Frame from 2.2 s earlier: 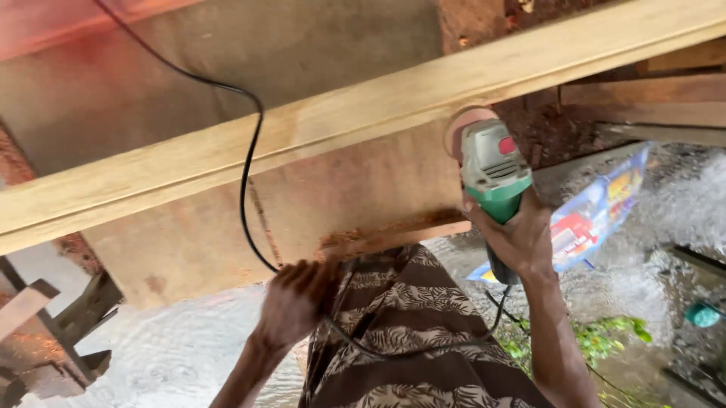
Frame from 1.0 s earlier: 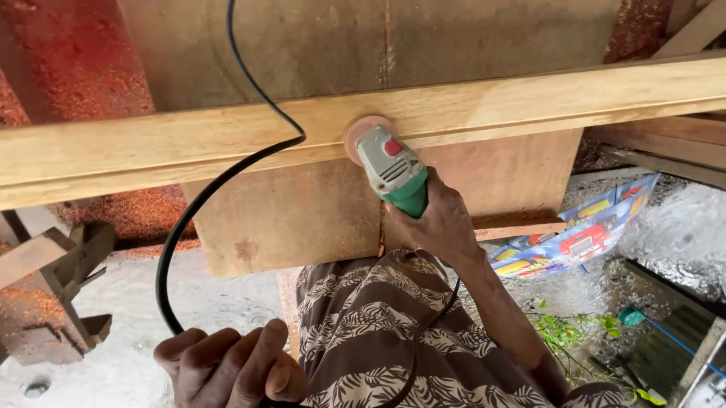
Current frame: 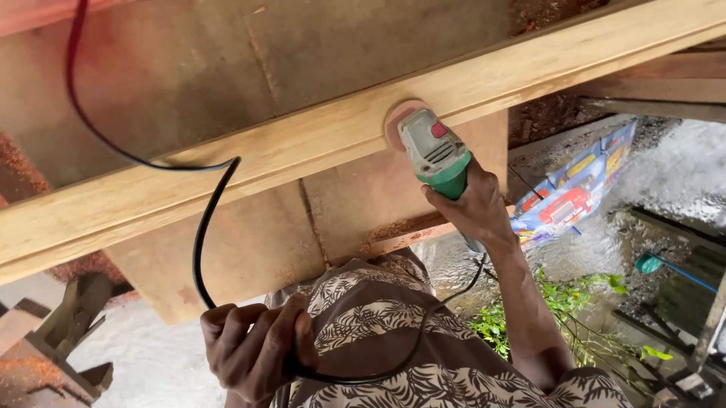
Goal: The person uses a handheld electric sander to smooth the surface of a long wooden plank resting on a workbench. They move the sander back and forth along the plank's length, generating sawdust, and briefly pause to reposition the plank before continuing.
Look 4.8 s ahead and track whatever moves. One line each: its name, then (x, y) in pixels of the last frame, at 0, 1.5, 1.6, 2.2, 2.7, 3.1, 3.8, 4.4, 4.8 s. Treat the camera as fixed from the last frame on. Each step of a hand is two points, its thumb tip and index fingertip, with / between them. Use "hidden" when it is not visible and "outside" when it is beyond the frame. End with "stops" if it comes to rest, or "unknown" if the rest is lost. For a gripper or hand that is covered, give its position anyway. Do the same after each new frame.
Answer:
green and grey electric sander: (438, 161) (552, 109) (533, 112) (427, 146) (354, 161) (287, 183) (275, 187) (391, 150) (460, 131)
black power cord: (201, 238) (269, 182) (234, 195) (37, 278) outside outside outside (82, 275) (192, 259)
left hand: (301, 315)/(306, 300) (381, 254)/(373, 249) (351, 268)/(346, 261) (190, 339)/(197, 326) (76, 389)/(84, 364) outside/(41, 397) outside/(75, 390) (223, 344)/(222, 329) (318, 326)/(314, 313)
right hand: (426, 191)/(454, 152) (526, 126)/(545, 108) (508, 132)/(528, 114) (405, 169)/(428, 147) (340, 190)/(364, 157) (276, 214)/(303, 172) (269, 221)/(296, 185) (386, 182)/(403, 144) (447, 162)/(468, 128)

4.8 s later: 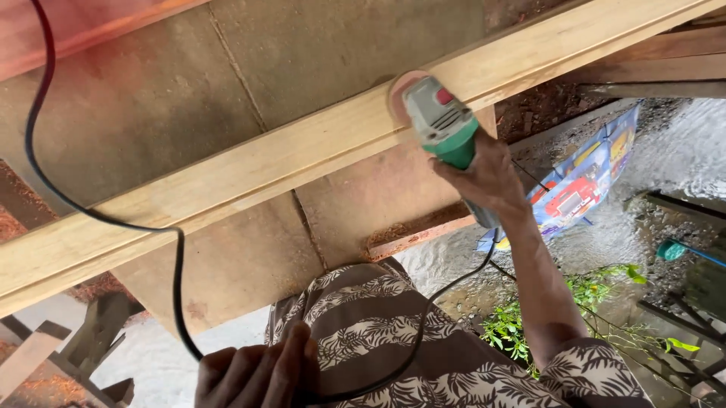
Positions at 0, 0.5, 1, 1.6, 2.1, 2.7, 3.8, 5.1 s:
green and grey electric sander: (446, 131) (457, 146) (327, 203) (220, 245) (168, 258) (83, 285) (239, 210) (434, 225)
black power cord: (178, 278) (117, 296) outside outside outside outside outside (137, 264)
long pale wooden plank: (346, 134) (346, 134) (346, 134) (346, 134) (346, 134) (346, 134) (346, 134) (287, 153)
left hand: (305, 335)/(301, 322) (240, 378)/(236, 362) outside outside outside outside outside (115, 264)/(66, 222)
right hand: (435, 163)/(455, 128) (435, 168)/(460, 143) (313, 228)/(335, 195) (213, 278)/(238, 231) (161, 300)/(193, 243) (90, 320)/(113, 284) (236, 244)/(259, 204) (399, 238)/(418, 229)

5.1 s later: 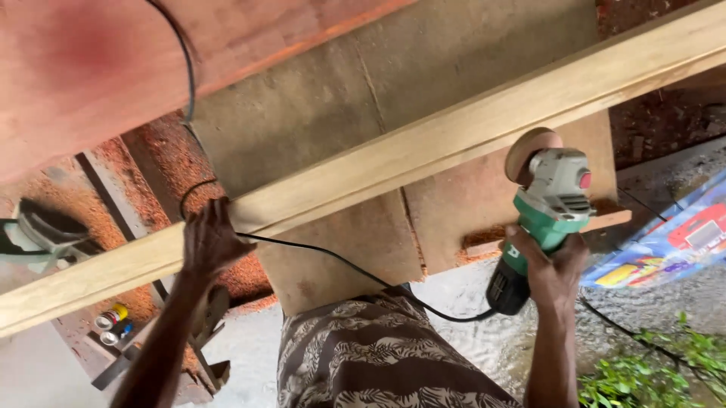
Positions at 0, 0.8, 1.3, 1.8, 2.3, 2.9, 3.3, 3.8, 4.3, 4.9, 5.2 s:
green and grey electric sander: (547, 213) (252, 307) (116, 310) (114, 308) (144, 296) (193, 282) (228, 273) (285, 250) (181, 269) (116, 291) (75, 305)
black power cord: (267, 239) outside outside outside outside outside outside outside outside outside outside
long pale wooden plank: (380, 165) (334, 200) stops
left hand: (251, 237)/(226, 198) outside outside outside outside outside outside outside outside outside outside
right hand: (508, 224)/(527, 219) (231, 319)/(253, 301) (106, 337)/(131, 303) (105, 334)/(127, 297) (136, 321)/(154, 296) (183, 309)/(204, 279) (214, 300)/(237, 270) (265, 270)/(289, 256) (160, 292)/(191, 259) (105, 315)/(126, 291) (70, 331)/(87, 315)

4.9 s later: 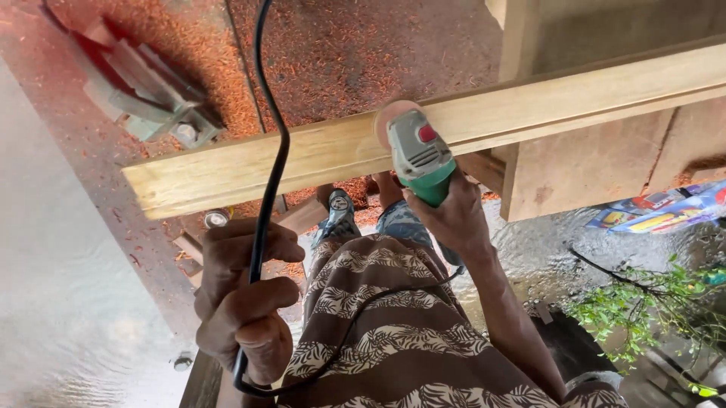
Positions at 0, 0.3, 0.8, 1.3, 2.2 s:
green and grey electric sander: (424, 164) (358, 177) (408, 169) (510, 149) (663, 116)
black power cord: (263, 221) (238, 231) (310, 194) (484, 154) (633, 132)
left hand: (248, 331)/(293, 294) (220, 343)/(272, 302) (310, 299)/(330, 278) (518, 242)/(490, 231) (677, 191)/(621, 200)
right hand: (409, 194)/(432, 167) (357, 210)/(373, 192) (411, 206)/(435, 165) (508, 183)/(533, 143) (647, 145)/(664, 114)

